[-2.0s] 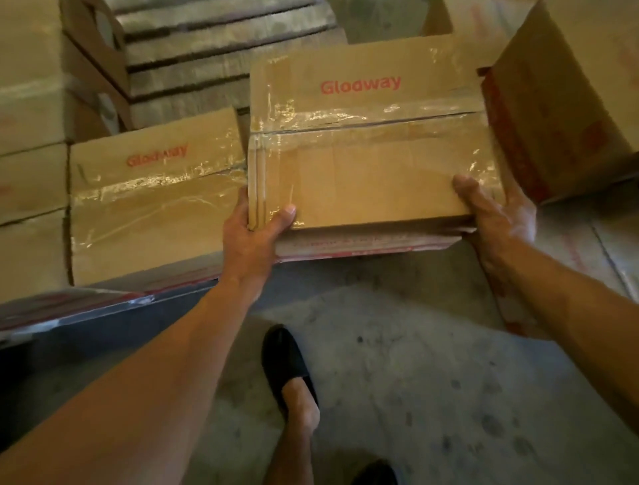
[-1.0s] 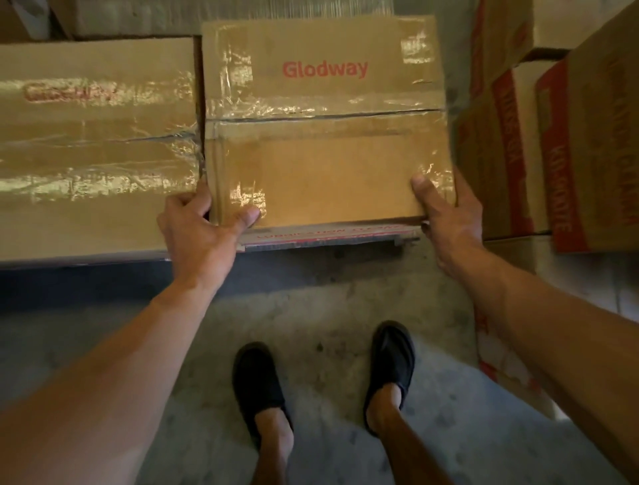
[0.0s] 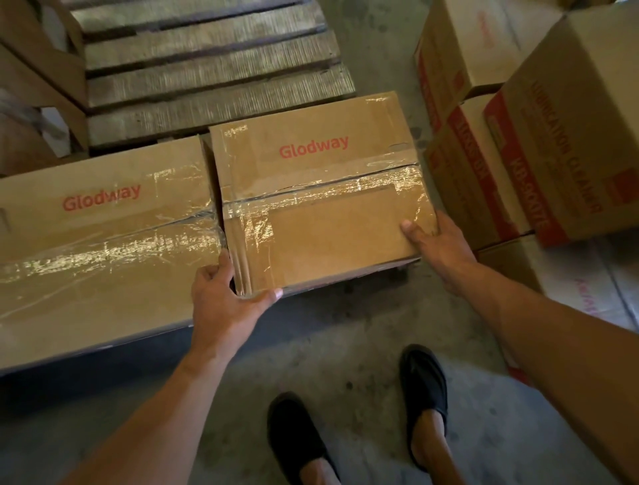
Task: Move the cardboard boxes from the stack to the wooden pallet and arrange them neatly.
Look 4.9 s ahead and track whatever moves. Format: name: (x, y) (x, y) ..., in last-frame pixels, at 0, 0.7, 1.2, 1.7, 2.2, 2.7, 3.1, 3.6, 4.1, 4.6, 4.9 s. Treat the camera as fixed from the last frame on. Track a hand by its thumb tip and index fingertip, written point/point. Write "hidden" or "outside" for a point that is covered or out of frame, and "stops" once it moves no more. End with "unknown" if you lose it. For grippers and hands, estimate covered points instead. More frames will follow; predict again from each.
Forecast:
Glodway cardboard box: (321, 190) (344, 218) stops
Glodway cardboard box with brown tape: (569, 130) (569, 130) (569, 130) outside outside outside outside (72, 62) (91, 82) (81, 73) (81, 73)
left hand: (280, 287)/(230, 250) (328, 183)/(290, 154) (614, 58)/(570, 6) outside/(583, 30) outside outside (3, 50)/outside (14, 111)/outside (54, 140)/outside (53, 107)/(9, 95) (218, 16)/outside
right hand: (402, 216)/(426, 207) (527, 175)/(566, 187) outside outside outside outside (136, 4)/outside (138, 86)/(167, 76) (151, 112)/(195, 101) (161, 79)/(207, 56) (302, 15)/(353, 3)

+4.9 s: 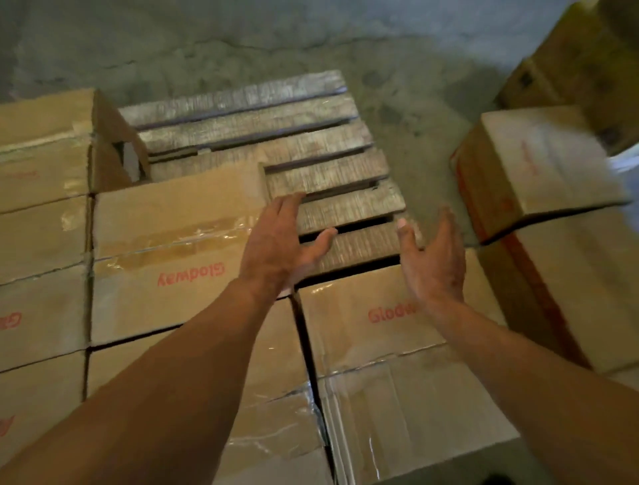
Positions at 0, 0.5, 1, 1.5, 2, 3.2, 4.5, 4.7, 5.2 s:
worn Glodway cardboard box: outside outside outside outside outside outside (359, 197) (355, 200) (348, 212)
left hand: (330, 229)/(299, 191) outside outside outside/(620, 373) outside/(602, 386) outside (304, 260)/(289, 237) (304, 259)/(274, 234) (311, 263)/(280, 220)
right hand: (404, 219)/(445, 201) outside outside outside outside outside (440, 211)/(446, 200) (431, 215)/(440, 208) (425, 222)/(447, 217)

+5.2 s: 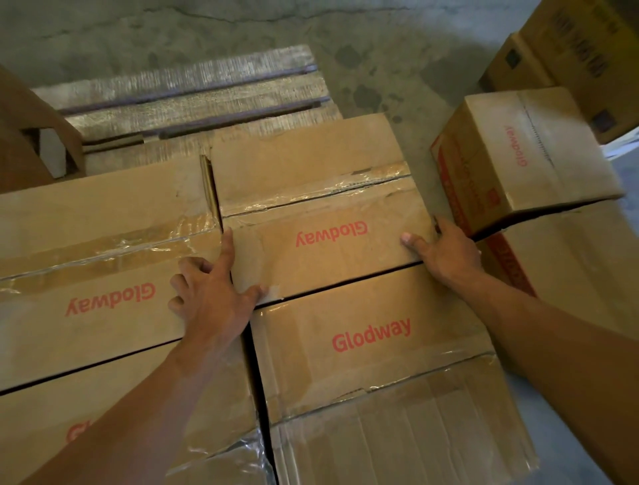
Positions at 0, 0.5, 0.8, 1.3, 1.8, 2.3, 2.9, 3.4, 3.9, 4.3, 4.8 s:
worn Glodway cardboard box: (321, 208) (330, 222) stops
plain-topped cardboard box with red stripe: (569, 270) (569, 270) (569, 270) (583, 282) (608, 296) outside outside hidden outside outside (56, 78)
left hand: (265, 279)/(226, 227) (551, 222)/(523, 198) (581, 256)/(547, 220) (560, 255)/(517, 222) (579, 262)/(549, 239) outside outside unknown
right hand: (404, 227)/(430, 219) (624, 290)/outside outside (616, 339)/(595, 358) outside outside outside outside outside (130, 20)/(172, 22) (155, 104)/(182, 87)

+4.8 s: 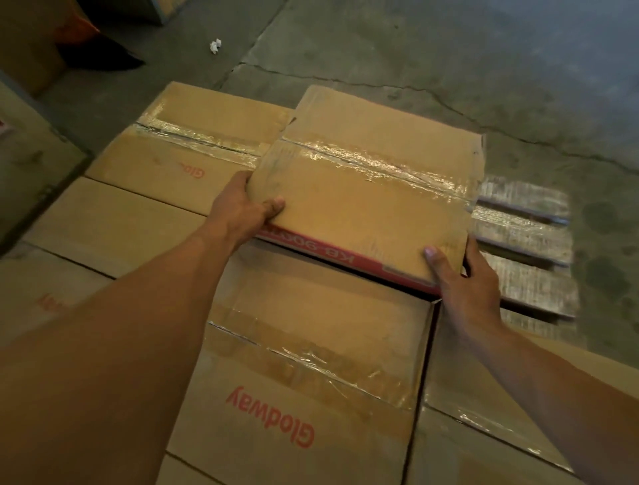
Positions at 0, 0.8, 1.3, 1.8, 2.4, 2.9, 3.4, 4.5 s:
plain-topped cardboard box with red stripe: (367, 188) (354, 201) (351, 194) stops
left hand: (285, 200)/(260, 178) (276, 237)/(256, 220) (566, 263)/(531, 217) outside outside outside outside (546, 284)/(471, 251)
right hand: (431, 244)/(457, 227) (393, 260)/(436, 255) outside outside outside outside outside outside

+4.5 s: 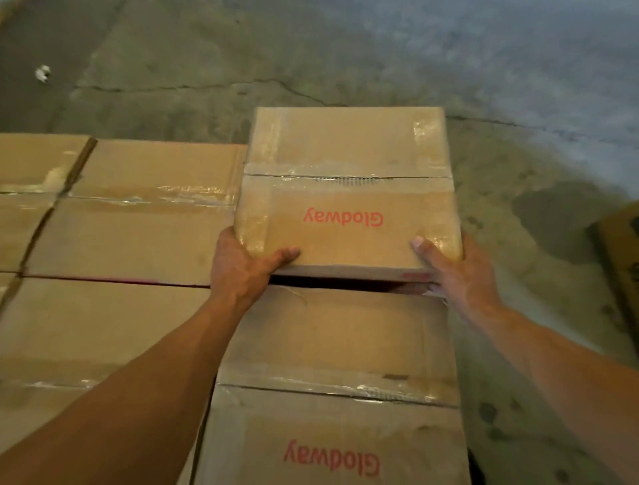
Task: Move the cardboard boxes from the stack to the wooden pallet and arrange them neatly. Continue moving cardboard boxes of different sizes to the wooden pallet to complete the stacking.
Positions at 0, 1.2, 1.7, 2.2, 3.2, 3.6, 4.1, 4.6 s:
Glodway cardboard box with clear tape: (349, 190) (338, 214) (353, 208) stops
left hand: (296, 246)/(247, 232) (297, 258)/(244, 219) unknown
right hand: (412, 237)/(427, 226) (401, 253)/(432, 255) unknown

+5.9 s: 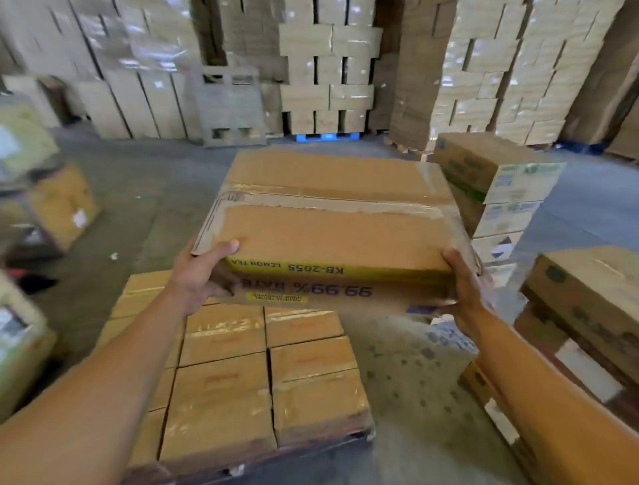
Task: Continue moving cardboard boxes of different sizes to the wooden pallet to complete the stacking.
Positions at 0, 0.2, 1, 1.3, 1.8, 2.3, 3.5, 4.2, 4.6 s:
large yellow-striped KB-2055 Lemon Tea box: (334, 228) (202, 266) (139, 355) (157, 375) (171, 385) (181, 386) (96, 428) hidden hidden
left hand: (239, 246)/(224, 247) (102, 294)/(96, 288) (55, 395)/(49, 398) (86, 414)/(76, 414) (107, 419)/(97, 420) (115, 429)/(105, 428) (116, 346)/(105, 312) (495, 285)/(472, 249) (593, 276)/(579, 250)
right hand: (441, 248)/(463, 255) (317, 276)/(346, 275) (209, 354)/(231, 350) (224, 380)/(243, 376) (237, 388)/(250, 383) (245, 397)/(264, 392) (248, 347)/(278, 330) outside outside

